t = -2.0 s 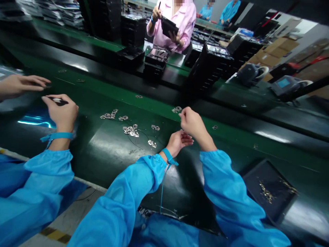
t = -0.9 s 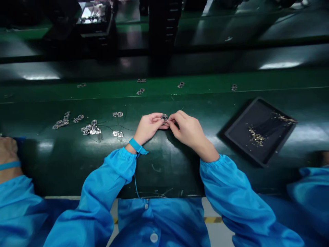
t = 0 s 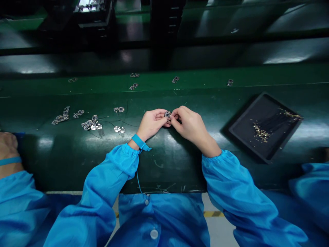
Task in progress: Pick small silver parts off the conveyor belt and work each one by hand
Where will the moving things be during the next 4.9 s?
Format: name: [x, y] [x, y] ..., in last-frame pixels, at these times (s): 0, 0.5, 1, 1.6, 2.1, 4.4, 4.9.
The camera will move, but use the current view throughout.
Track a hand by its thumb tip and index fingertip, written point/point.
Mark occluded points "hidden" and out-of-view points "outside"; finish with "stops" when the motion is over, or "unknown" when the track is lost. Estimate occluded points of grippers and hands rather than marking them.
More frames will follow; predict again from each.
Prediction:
small silver metal part: [168, 115] [167, 115] [168, 116] [169, 116] [169, 116] hidden [171, 65]
small silver metal part: [135, 75] [135, 75] [135, 75] [135, 75] [135, 75] [94, 79] [88, 97]
right hand: [173, 118]/[172, 119] [173, 118]/[172, 118] [172, 118]/[172, 116] [173, 116]/[173, 119] [174, 114]/[171, 116] [94, 82]/[98, 79] [81, 96]/[91, 97]

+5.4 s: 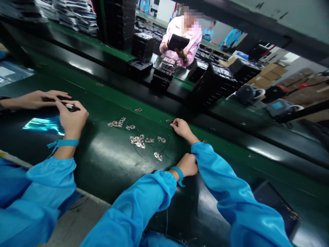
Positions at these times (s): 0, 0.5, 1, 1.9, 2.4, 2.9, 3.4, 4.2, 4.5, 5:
small silver metal part: [169, 121] [192, 143] [187, 153] [185, 156] [188, 157] [192, 159] [196, 161] [208, 168] [209, 165] [213, 132]
left hand: [208, 163]/[207, 164] [190, 143]/[200, 151] [207, 162]/[205, 159] [207, 165]/[206, 164] [208, 168]/[207, 165] [207, 169]/[207, 166] [207, 169]/[207, 167] [206, 170]/[208, 172] [205, 169]/[205, 159] [202, 163]/[204, 162]
right hand: [172, 123]/[174, 124] [203, 145]/[204, 147] [208, 166]/[208, 167] [210, 168]/[208, 168] [209, 168]/[209, 169] [209, 168]/[208, 169] [208, 168]/[208, 169] [209, 169]/[209, 171] [212, 167]/[210, 167] [201, 132]/[204, 132]

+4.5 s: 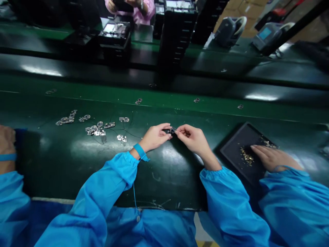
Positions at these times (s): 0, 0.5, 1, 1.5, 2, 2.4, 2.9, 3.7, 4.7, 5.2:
small silver metal part: [171, 131] [170, 93] [160, 102] stops
small silver metal part: [139, 101] [139, 101] [136, 103] [169, 122] [168, 129] stops
left hand: [171, 136]/[172, 126] [169, 131]/[172, 129] [166, 132]/[165, 135] [158, 116]/[166, 122] [173, 132]/[172, 129] [173, 133]/[173, 130] stops
right hand: [176, 131]/[177, 133] [168, 99]/[172, 98] [135, 103]/[136, 104] [171, 123]/[170, 125] [173, 134]/[170, 134] [174, 134]/[174, 135] stops

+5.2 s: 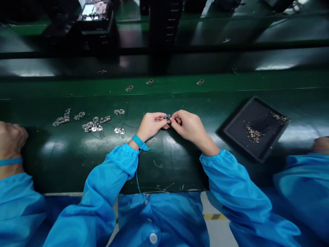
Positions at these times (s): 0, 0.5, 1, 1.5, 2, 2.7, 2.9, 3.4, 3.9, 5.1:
small silver metal part: [150, 82] [150, 82] [150, 82] [150, 82] [150, 82] [121, 85] [133, 106] [162, 117] [169, 117] [168, 117]
left hand: [170, 121]/[171, 119] [170, 121]/[171, 120] [171, 124]/[172, 121] [169, 120]/[168, 113] [167, 117]/[167, 116] [153, 109]/[156, 106] [147, 104]/[155, 106] [167, 119]/[167, 116] [168, 120]/[170, 117] [170, 121]/[169, 117]

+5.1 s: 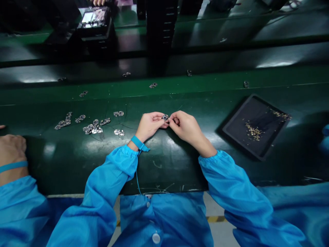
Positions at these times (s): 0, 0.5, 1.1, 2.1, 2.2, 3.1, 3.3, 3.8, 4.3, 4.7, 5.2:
small silver metal part: [165, 117] [166, 120] [165, 121] [158, 87] [157, 84] stops
small silver metal part: [153, 85] [153, 85] [153, 85] [153, 85] [153, 85] [155, 114] [161, 116] [167, 115] stops
left hand: [168, 121]/[167, 118] [170, 123]/[169, 121] [170, 124]/[171, 122] [163, 117]/[165, 115] [161, 118]/[164, 115] [164, 114]/[165, 114] [166, 118]/[166, 116] [169, 120]/[168, 118] stops

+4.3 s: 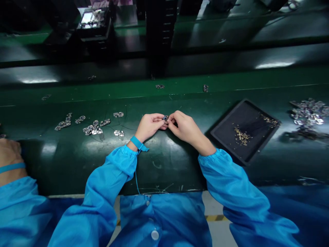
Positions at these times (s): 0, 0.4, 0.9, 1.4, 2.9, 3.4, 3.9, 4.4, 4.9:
small silver metal part: [166, 119] [165, 118] [165, 119] [165, 120] hidden [108, 80] [90, 89] [50, 109] [50, 109]
small silver metal part: [153, 76] [153, 76] [153, 76] [153, 76] [153, 76] [153, 76] [153, 76] [112, 83] [111, 119]
left hand: [168, 121]/[168, 119] [169, 121]/[168, 119] [168, 122]/[168, 120] [167, 123]/[168, 121] [161, 117]/[163, 115] unknown

